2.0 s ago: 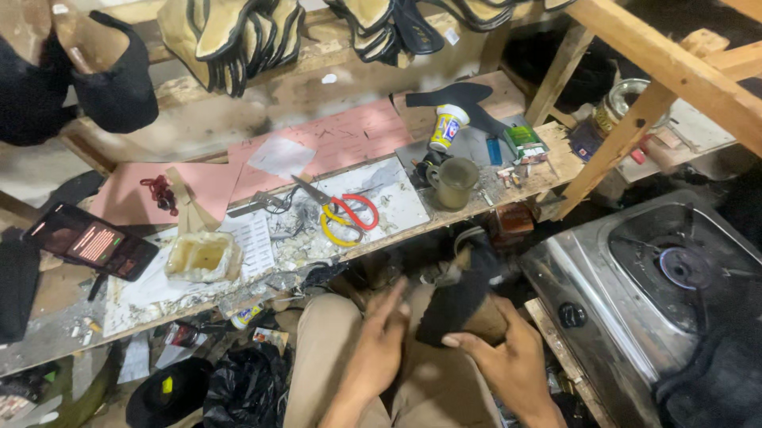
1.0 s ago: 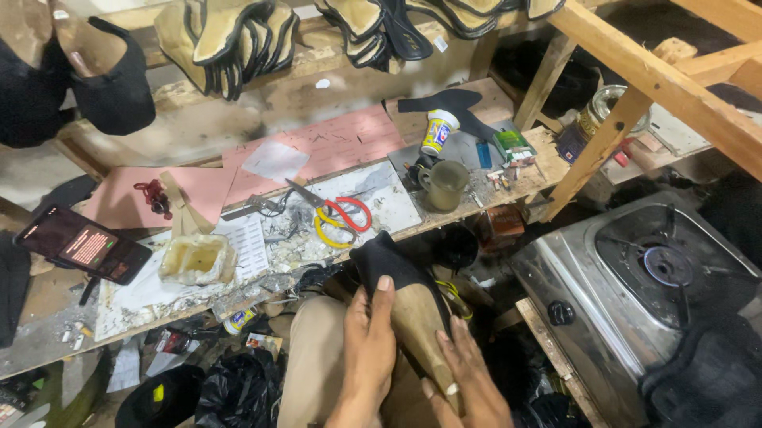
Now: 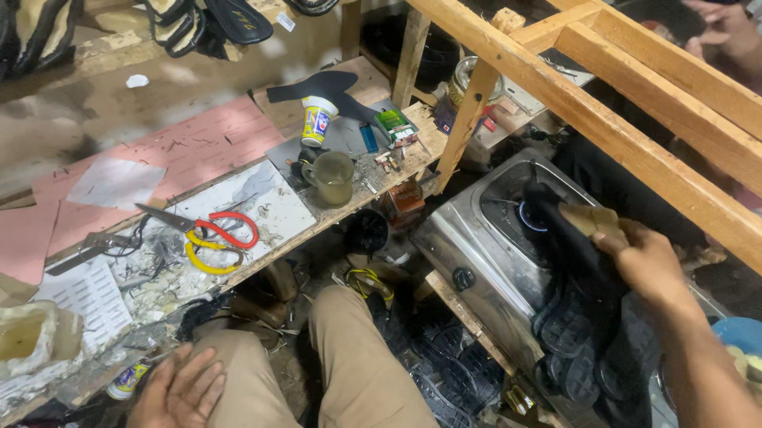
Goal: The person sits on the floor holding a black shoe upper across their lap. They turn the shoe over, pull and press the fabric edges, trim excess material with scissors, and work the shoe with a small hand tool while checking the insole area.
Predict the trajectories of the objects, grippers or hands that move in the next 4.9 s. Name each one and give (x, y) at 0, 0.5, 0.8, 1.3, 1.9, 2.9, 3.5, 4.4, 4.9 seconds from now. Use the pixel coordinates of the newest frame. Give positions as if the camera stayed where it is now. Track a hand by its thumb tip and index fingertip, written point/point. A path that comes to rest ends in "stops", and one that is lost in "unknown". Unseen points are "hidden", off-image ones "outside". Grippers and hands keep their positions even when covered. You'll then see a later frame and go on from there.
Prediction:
black shoe on a wooden last: (577, 235) (570, 229) (540, 232) (234, 360) (310, 366) (318, 364) (325, 366) (327, 371) (320, 375)
dark metal pincers: hidden hidden hidden hidden hidden hidden (348, 340) (336, 333) (327, 340)
left hand: (166, 362)/(187, 350) (160, 375)/(183, 358) (175, 371)/(190, 350) (230, 331)/(198, 299) (289, 315)/(291, 285) (321, 334)/(295, 297) (293, 326)/(312, 316) (312, 338)/(302, 316) (297, 333)/(306, 321)
right hand: (600, 235)/(608, 222) (593, 240)/(611, 218) (551, 243)/(557, 233) (324, 330)/(318, 317) (307, 289)/(301, 274) outside (354, 369)/(350, 344) (377, 341)/(361, 314) (353, 355)/(346, 336)

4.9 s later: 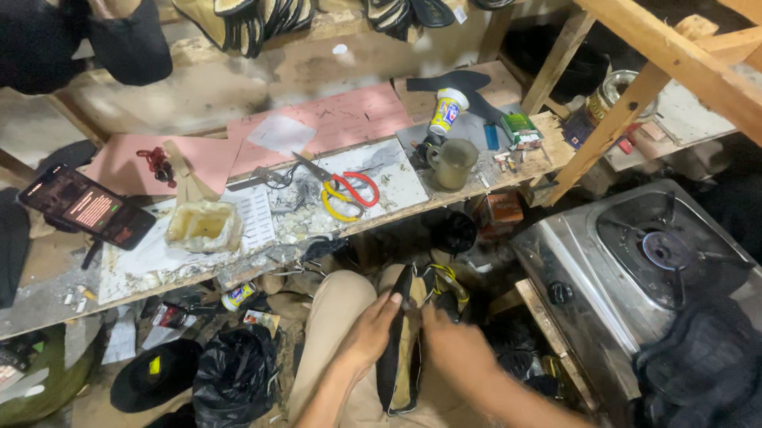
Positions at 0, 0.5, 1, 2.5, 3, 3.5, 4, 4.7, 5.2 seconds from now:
black shoe on a wooden last: (402, 340) (407, 341) (402, 342) (404, 349) (411, 351) (407, 350) (397, 350) (377, 314) (347, 313)
dark metal pincers: (416, 311) (424, 299) (410, 312) (425, 306) (431, 300) (427, 302) (411, 313) (420, 300) (401, 320)
left hand: (392, 295)/(399, 290) (399, 303)/(394, 289) (392, 296)/(404, 299) (402, 297)/(411, 291) (409, 303)/(409, 292) (406, 297)/(405, 296) (399, 293)/(406, 303) (378, 301)/(371, 275) (346, 306)/(338, 275)
right hand: (436, 332)/(433, 314) (457, 327)/(451, 324) (431, 339)/(428, 313) (447, 332)/(440, 315) (457, 330)/(455, 321) (457, 325)/(454, 311) (433, 344)/(434, 327) (393, 310)/(386, 303) (395, 344)/(391, 321)

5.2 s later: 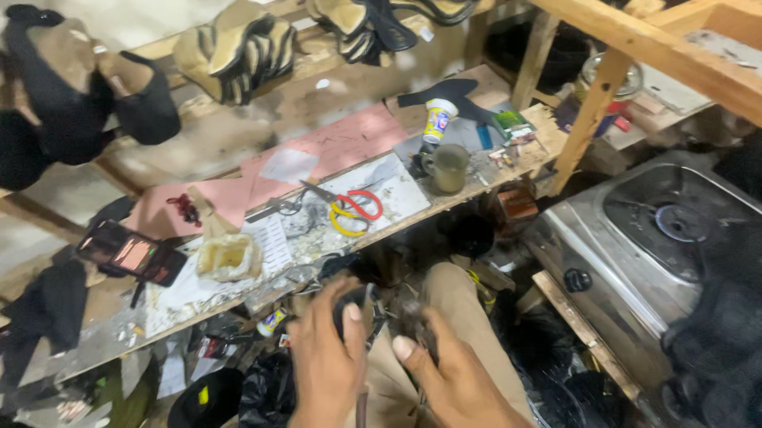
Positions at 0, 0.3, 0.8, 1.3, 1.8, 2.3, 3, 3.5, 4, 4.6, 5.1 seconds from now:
black shoe on a wooden last: (357, 319) (357, 320) (365, 314) (365, 310) (352, 310) (343, 313) (340, 317) (345, 325) (341, 336) (346, 330) (347, 338)
dark metal pincers: (412, 321) (389, 329) (384, 320) (383, 312) (371, 317) (374, 336) (387, 299) (367, 333) (360, 342) (343, 361) (341, 383)
left hand: (355, 312)/(346, 284) (354, 322)/(341, 294) (353, 309)/(363, 279) (360, 308)/(357, 280) (344, 307)/(341, 283) (330, 300)/(334, 279) (325, 305)/(326, 286) (339, 330)/(325, 291) (335, 341)/(334, 316) (317, 355)/(317, 337) (321, 375)/(318, 355)
right hand: (408, 345)/(404, 324) (376, 348)/(377, 354) (391, 328)/(389, 311) (401, 335)/(396, 319) (391, 335)/(382, 308) (383, 350)/(367, 332) (372, 326)/(380, 299) (373, 357)/(376, 351) (374, 370)/(366, 352) (373, 383)/(356, 354) (369, 403)/(352, 377)

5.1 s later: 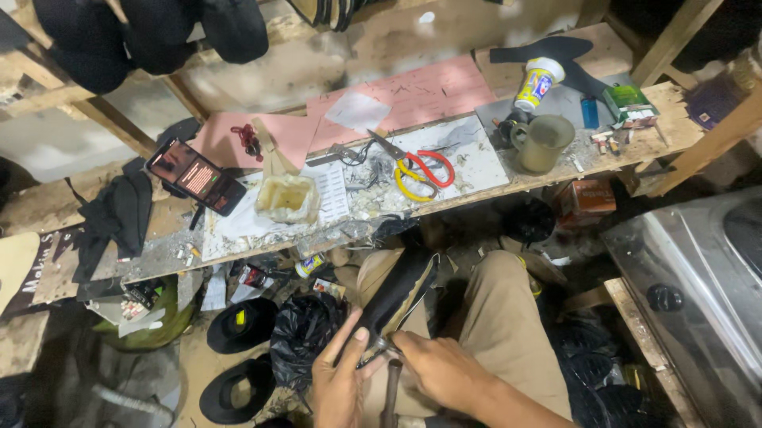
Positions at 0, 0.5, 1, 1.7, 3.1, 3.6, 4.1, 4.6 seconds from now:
black shoe on a wooden last: (393, 302) (399, 300) (394, 298) (403, 306) (465, 308) (478, 315) (473, 317) (463, 326)
dark metal pincers: (383, 347) (393, 345) (392, 346) (447, 163) (460, 158) stops
cobbler's hammer with long metal head: (391, 399) (391, 399) (391, 399) (391, 399) (391, 399) (525, 357) (519, 311) (502, 321)
left hand: (363, 333)/(361, 312) (370, 336)/(365, 313) (373, 335)/(362, 313) (391, 327)/(367, 288) (452, 235)/(477, 247) (465, 238)/(487, 257) (457, 244)/(480, 252) (447, 249)/(472, 260)
right hand: (408, 372)/(394, 343) (400, 359)/(397, 350) (391, 357)/(393, 360) (458, 184)/(458, 156) (432, 393)/(429, 364) (502, 366)/(492, 325) (505, 332)/(491, 303) (489, 337)/(481, 308)

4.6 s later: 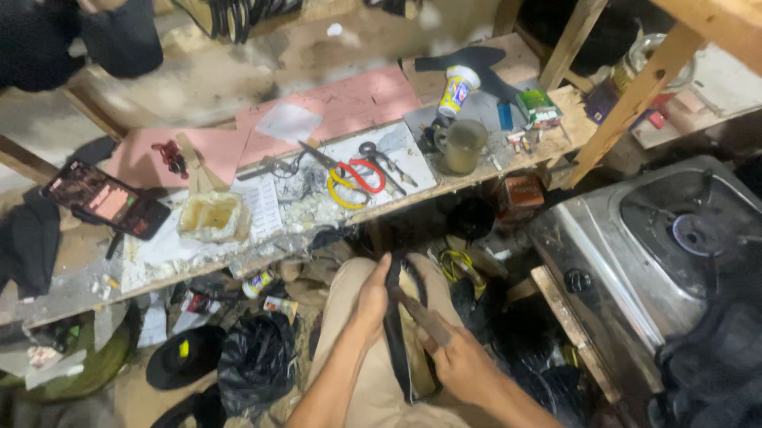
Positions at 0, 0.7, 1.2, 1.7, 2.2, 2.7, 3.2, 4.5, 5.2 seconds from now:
black shoe on a wooden last: (405, 328) (346, 294) (332, 300) (323, 303) (325, 301) (338, 303) (346, 296) (341, 330) (363, 326)
cobbler's hammer with long metal head: (425, 320) (453, 300) (386, 299) (412, 312) (386, 300) (414, 334) (412, 366) (329, 400) (329, 400)
left hand: (384, 255)/(409, 262) (304, 260)/(331, 248) (299, 272)/(303, 257) (269, 271)/(276, 258) (278, 266)/(293, 255) (283, 279)/(321, 262) (309, 280)/(356, 261) (247, 264)/(287, 276) (330, 311)/(381, 297)
right hand: (425, 336)/(418, 308) (397, 312)/(382, 328) (394, 314)/(374, 348) (407, 325)/(377, 348) (395, 324)/(375, 347) (397, 341)/(382, 346) (411, 354)/(396, 343) (420, 357)/(413, 327) (409, 304)/(420, 246)

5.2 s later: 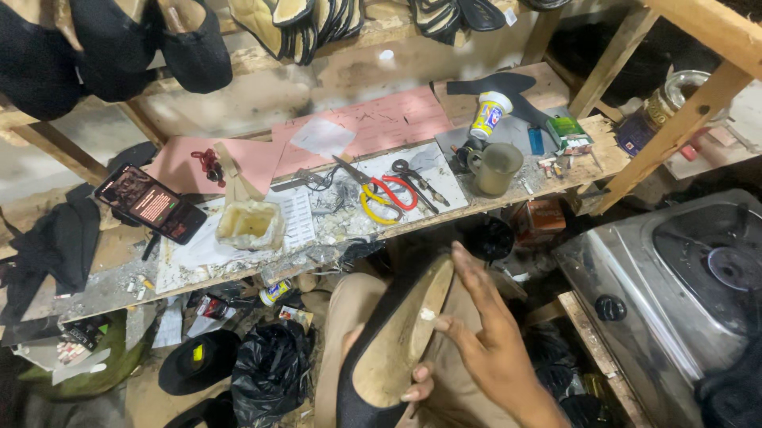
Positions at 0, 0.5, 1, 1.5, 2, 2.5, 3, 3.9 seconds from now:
black shoe on a wooden last: (395, 342) (392, 310) (394, 309) (437, 343) (413, 328) (408, 336) (359, 339) (348, 339)
left hand: (360, 326)/(412, 314) (339, 282)/(384, 261) (343, 280)/(376, 264) (417, 283)/(401, 244) (418, 358)/(388, 273) (386, 371)/(382, 289) (362, 324)/(352, 284) (340, 332)/(328, 313)
right hand: (443, 323)/(456, 265) (417, 375)/(441, 308) (438, 339)/(436, 302) (510, 366)/(457, 358) (428, 367)/(413, 290) (430, 372)/(405, 324) (384, 283)/(374, 258) (369, 293)/(373, 264)

